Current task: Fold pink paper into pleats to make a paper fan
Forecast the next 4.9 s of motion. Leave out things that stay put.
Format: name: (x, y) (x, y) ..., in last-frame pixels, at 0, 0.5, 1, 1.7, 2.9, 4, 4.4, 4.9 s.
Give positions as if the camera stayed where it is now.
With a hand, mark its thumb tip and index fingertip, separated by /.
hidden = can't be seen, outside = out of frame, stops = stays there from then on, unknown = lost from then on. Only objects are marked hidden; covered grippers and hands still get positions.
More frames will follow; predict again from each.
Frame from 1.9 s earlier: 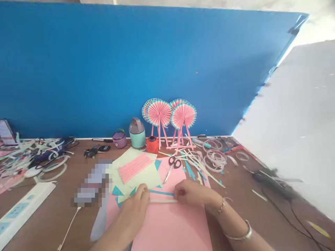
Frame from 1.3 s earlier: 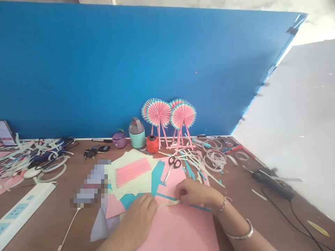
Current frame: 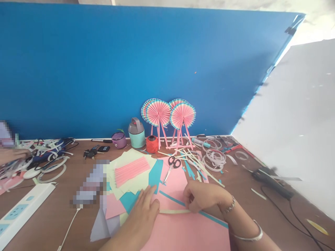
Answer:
pink paper sheet with teal edge: (183, 231) (180, 226) (176, 224) (175, 223) stops
pale green paper strip: (174, 211) (172, 206) (164, 198) (156, 190) stops
left hand: (151, 208)/(155, 213) (152, 206)/(155, 210) (147, 197)/(150, 204) (142, 190)/(138, 198) (138, 194)/(139, 201) (138, 195)/(141, 201) stops
right hand: (196, 211)/(192, 214) (195, 206)/(189, 207) (186, 199)/(181, 200) (174, 186)/(169, 189) (177, 189)/(169, 188) stops

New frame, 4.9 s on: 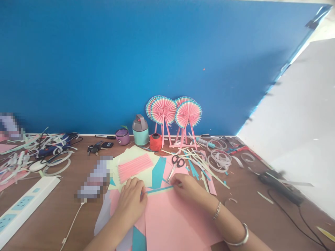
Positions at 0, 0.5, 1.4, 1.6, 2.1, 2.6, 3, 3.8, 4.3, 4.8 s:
pink paper sheet with teal edge: (177, 220) (178, 220) (176, 218) (177, 218) (177, 219) (176, 219) (175, 220) (174, 212) stops
left hand: (140, 193)/(143, 196) (140, 194)/(143, 197) (140, 193)/(143, 197) (140, 193)/(143, 197) (140, 194)/(143, 197) (141, 193)/(142, 195) (138, 192)/(142, 194) (176, 205)/(179, 190) stops
right hand: (179, 188)/(173, 188) (180, 188)/(172, 187) (180, 189)/(172, 188) (181, 189)/(172, 187) (181, 187)/(173, 183) (186, 186)/(187, 184) (185, 184)/(184, 183) (190, 173)/(184, 170) (187, 179)/(181, 179) (185, 176)/(182, 180)

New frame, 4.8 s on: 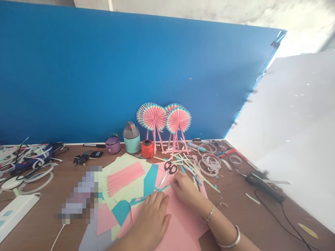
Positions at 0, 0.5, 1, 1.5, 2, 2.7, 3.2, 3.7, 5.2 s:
left hand: (168, 215)/(171, 200) (169, 214)/(170, 199) (168, 213)/(171, 199) (166, 210)/(169, 199) (167, 210)/(170, 199) (166, 210)/(168, 199) (167, 210)/(168, 198) (163, 209)/(168, 199) (161, 217)/(167, 199)

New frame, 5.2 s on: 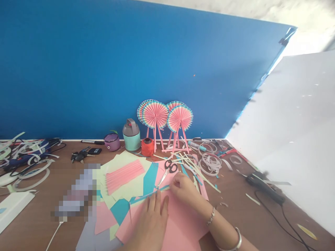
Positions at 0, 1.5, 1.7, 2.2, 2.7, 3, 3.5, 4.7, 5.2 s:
pink paper sheet with teal edge: (165, 220) (165, 220) (165, 220) (166, 220) (166, 220) (165, 220) (164, 220) (158, 223) (155, 226)
pale green paper strip: (152, 195) (152, 195) (152, 195) (152, 196) (152, 196) (152, 196) (152, 195) (149, 198) (145, 205)
left hand: (160, 216)/(166, 197) (159, 219)/(167, 198) (160, 219)/(166, 198) (159, 218)/(166, 198) (159, 220)/(166, 198) (162, 216)/(168, 199) (166, 213)/(168, 199) (161, 215)/(171, 207) (162, 226)/(170, 209)
right hand: (175, 187)/(178, 189) (176, 186)/(178, 189) (177, 187)/(177, 189) (177, 187)/(177, 189) (177, 186)/(177, 189) (176, 186)/(175, 189) (180, 172)/(180, 178) (200, 180)/(202, 182) (190, 178)/(189, 179)

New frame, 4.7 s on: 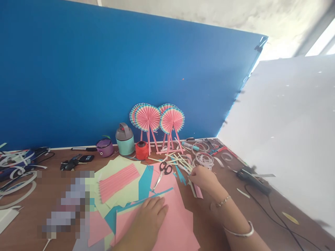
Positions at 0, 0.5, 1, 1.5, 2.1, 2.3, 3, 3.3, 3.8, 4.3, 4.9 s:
pale green paper strip: (144, 202) (141, 209) stops
left hand: (158, 218)/(168, 208) (159, 230)/(167, 211) (161, 225)/(166, 211) (161, 225)/(165, 210) (161, 223)/(165, 210) (160, 222)/(164, 211) (158, 222)/(164, 211) (159, 222)/(164, 211) (157, 223)/(165, 213) stops
right hand: (194, 179)/(196, 181) (185, 178)/(184, 179) (169, 188)/(162, 186) (172, 193)/(165, 193) (169, 193)/(167, 196) (169, 194)/(167, 196) (170, 194)/(168, 196) (169, 193)/(168, 196) (172, 192)/(169, 194) (174, 191)/(171, 192) (174, 189)/(177, 193)

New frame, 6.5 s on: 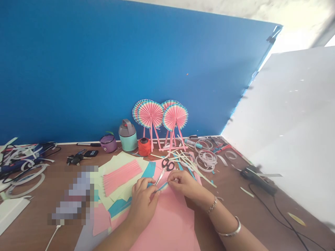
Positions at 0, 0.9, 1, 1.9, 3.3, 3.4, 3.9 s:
pink paper sheet with teal edge: (155, 222) (153, 212) (150, 208) (161, 202) (164, 216) stops
pale green paper strip: (142, 201) (140, 180) (139, 173) (155, 224) (192, 241) stops
left hand: (156, 191)/(159, 195) (145, 176)/(145, 183) (142, 174)/(140, 184) (134, 166)/(143, 170) (157, 199)/(162, 190) (156, 195)/(159, 184) (152, 189)/(156, 181)
right hand: (172, 184)/(171, 189) (176, 169)/(179, 176) (176, 170)/(176, 174) (176, 184)/(182, 185) (182, 164)/(179, 165) (190, 159)/(186, 157) (204, 159)/(201, 156)

